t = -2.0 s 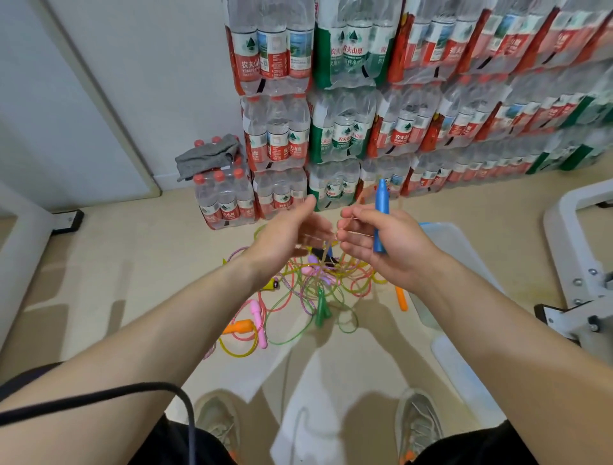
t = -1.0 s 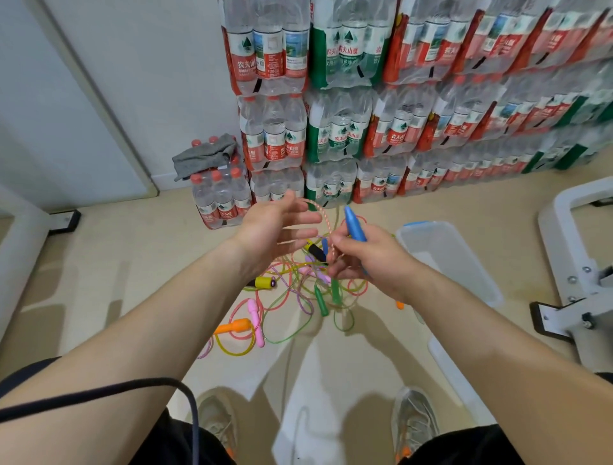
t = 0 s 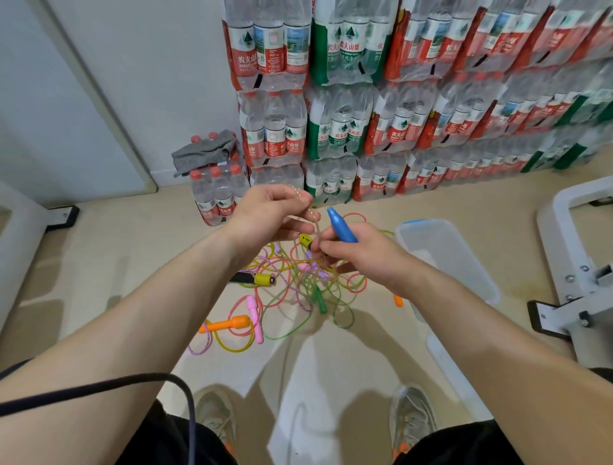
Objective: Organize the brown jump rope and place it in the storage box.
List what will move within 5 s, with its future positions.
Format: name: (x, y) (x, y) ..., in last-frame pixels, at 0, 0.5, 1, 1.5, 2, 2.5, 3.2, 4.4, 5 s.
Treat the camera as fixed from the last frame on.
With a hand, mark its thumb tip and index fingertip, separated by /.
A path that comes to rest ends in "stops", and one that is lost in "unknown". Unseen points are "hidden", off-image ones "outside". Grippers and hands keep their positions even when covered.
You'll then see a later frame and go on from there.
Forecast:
brown jump rope with blue handles: (341, 228) (393, 202) (341, 239) (384, 201) (338, 236) (385, 199) (353, 211) (343, 205) (316, 293)
left hand: (309, 200)/(313, 203) (332, 266)/(332, 270) (289, 185)/(300, 184) (324, 270)/(329, 278) (280, 191)/(292, 188) (320, 274)/(324, 283) (316, 202)/(328, 226) (288, 176)/(294, 183) (322, 258)/(325, 273)
right hand: (321, 245)/(315, 250) (365, 189)/(359, 190) (319, 252)/(312, 261) (361, 184)/(349, 188) (321, 250)/(313, 258) (359, 184)/(349, 186) (326, 214)/(324, 216) (320, 211)/(313, 221) (381, 176)/(372, 182)

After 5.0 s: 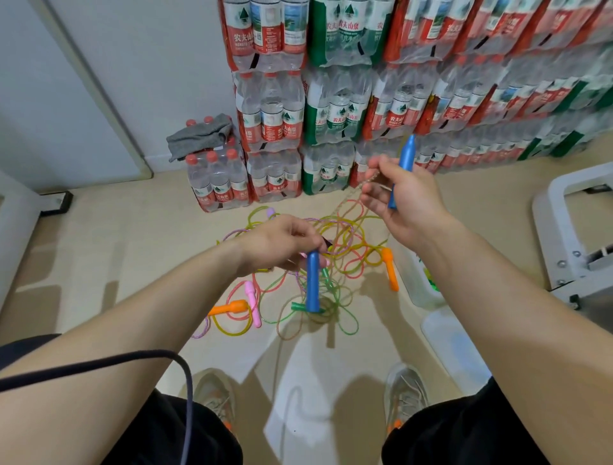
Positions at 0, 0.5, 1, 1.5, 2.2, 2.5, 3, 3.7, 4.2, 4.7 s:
brown jump rope with blue handles: (314, 273) (306, 257) (300, 268) (272, 256) (316, 277) (319, 274) (304, 248) (307, 231) (306, 218) (317, 243)
left hand: (320, 239)/(323, 254) (304, 214)/(320, 218) (317, 227)/(320, 240) (308, 238)/(311, 249) (334, 243)/(346, 255) (331, 239)/(346, 244) (297, 204)/(305, 200) (280, 210)/(286, 198) (287, 196)/(278, 184) (303, 211)/(313, 191)
right hand: (380, 156)/(370, 162) (329, 219)/(320, 229) (321, 237)/(335, 250) (338, 209)/(339, 237) (341, 216)/(343, 214) (342, 215)/(347, 216) (314, 228)/(309, 236) (293, 256)/(283, 237) (291, 261)/(286, 254) (333, 222)/(334, 232)

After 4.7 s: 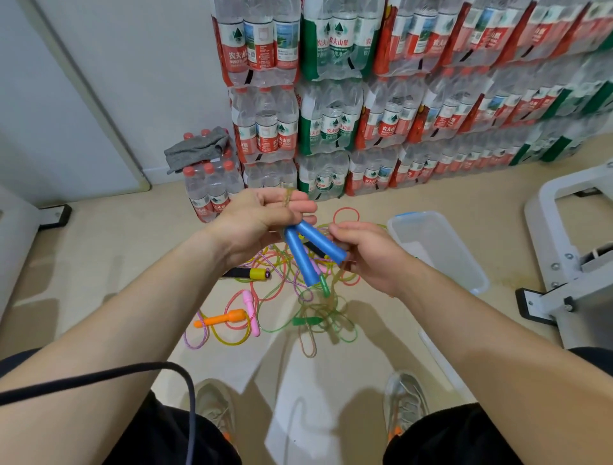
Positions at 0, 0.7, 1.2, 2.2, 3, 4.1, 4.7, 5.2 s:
brown jump rope with blue handles: (311, 251) (307, 261) (314, 275) (309, 276) (306, 276) (304, 275) (303, 271) (311, 253)
left hand: (297, 220)/(306, 201) (302, 219)/(312, 212) (318, 250)/(331, 237) (321, 246)/(323, 235) (318, 250)/(318, 229) (313, 246)/(322, 227) (311, 246)/(322, 232) (311, 254)/(318, 245)
right hand: (327, 230)/(327, 240) (325, 232)/(317, 240) (336, 225)/(321, 224) (324, 223)/(329, 237) (332, 229)/(342, 246) (330, 231)/(323, 227) (330, 229)/(331, 228) (330, 236)/(327, 232)

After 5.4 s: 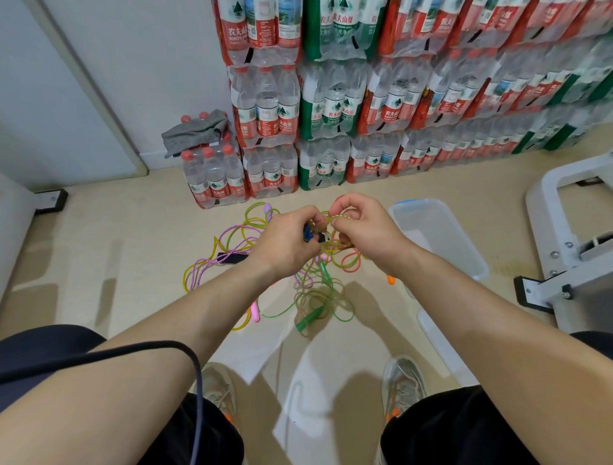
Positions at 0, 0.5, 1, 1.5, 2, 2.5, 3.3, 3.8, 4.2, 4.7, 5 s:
brown jump rope with blue handles: (315, 238) (302, 257) (310, 244) (299, 245) (309, 239) (318, 241) (308, 254) (305, 264) (312, 259) (326, 254) (333, 242)
left hand: (314, 240)/(321, 230) (313, 232)/(316, 224) (303, 239)/(310, 231) (293, 232)/(299, 225) (283, 230)/(292, 224) (269, 230)/(281, 224) (290, 245)/(296, 245) (310, 239)/(315, 235) (313, 230)/(319, 220) (322, 221)/(331, 208) (328, 220)/(329, 200)
right hand: (337, 225)/(333, 218) (360, 217)/(353, 205) (349, 212)/(359, 222) (358, 207)/(355, 183) (357, 210)/(376, 228) (384, 237)/(389, 233) (402, 207)/(399, 202) (365, 242)/(359, 231) (326, 246)/(336, 259) (313, 260)/(316, 262) (327, 254)/(325, 247)

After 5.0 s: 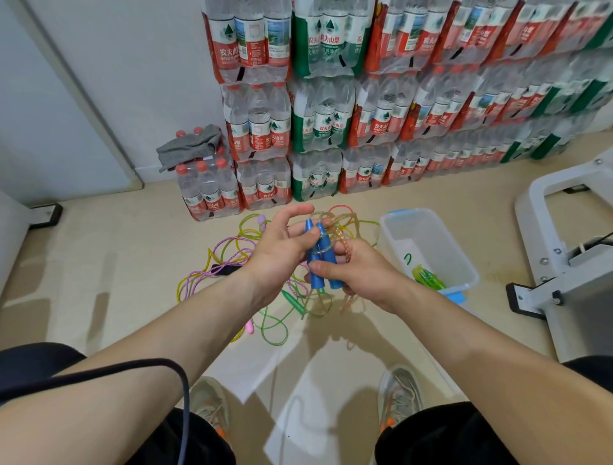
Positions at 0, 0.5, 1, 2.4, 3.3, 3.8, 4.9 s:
brown jump rope with blue handles: (321, 253) (316, 267) (316, 273) (289, 256) (278, 265) (280, 265) (318, 275)
left hand: (315, 231)/(316, 212) (319, 239)/(310, 246) (319, 249)/(306, 255) (288, 224)/(272, 233) (274, 246)/(257, 255) (277, 238)/(263, 245) (310, 245)/(302, 251)
right hand: (315, 265)/(313, 258) (301, 281)/(306, 279) (307, 285)/(317, 288) (354, 257)/(341, 248) (335, 216)/(357, 249) (352, 264)/(352, 272) (310, 266)/(310, 265)

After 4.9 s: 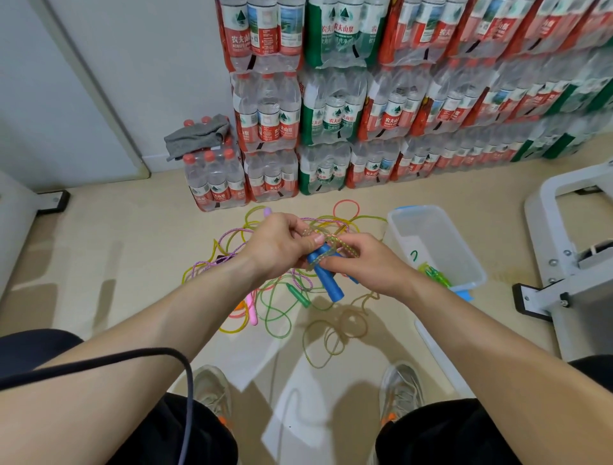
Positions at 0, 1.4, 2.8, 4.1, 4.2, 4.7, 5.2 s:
brown jump rope with blue handles: (327, 268) (333, 287) (333, 282) (334, 280) (334, 279) (342, 279) (344, 279)
left hand: (320, 238)/(311, 243) (326, 263)/(317, 264) (319, 260)/(314, 259) (324, 262)/(317, 258) (324, 262)/(317, 260) (329, 262)/(321, 263) (330, 265)/(330, 251)
right hand: (319, 259)/(319, 257) (354, 255)/(352, 268) (329, 268)/(344, 274) (327, 260)/(338, 274) (329, 258)/(342, 272) (331, 258)/(349, 262) (344, 253)/(345, 270)

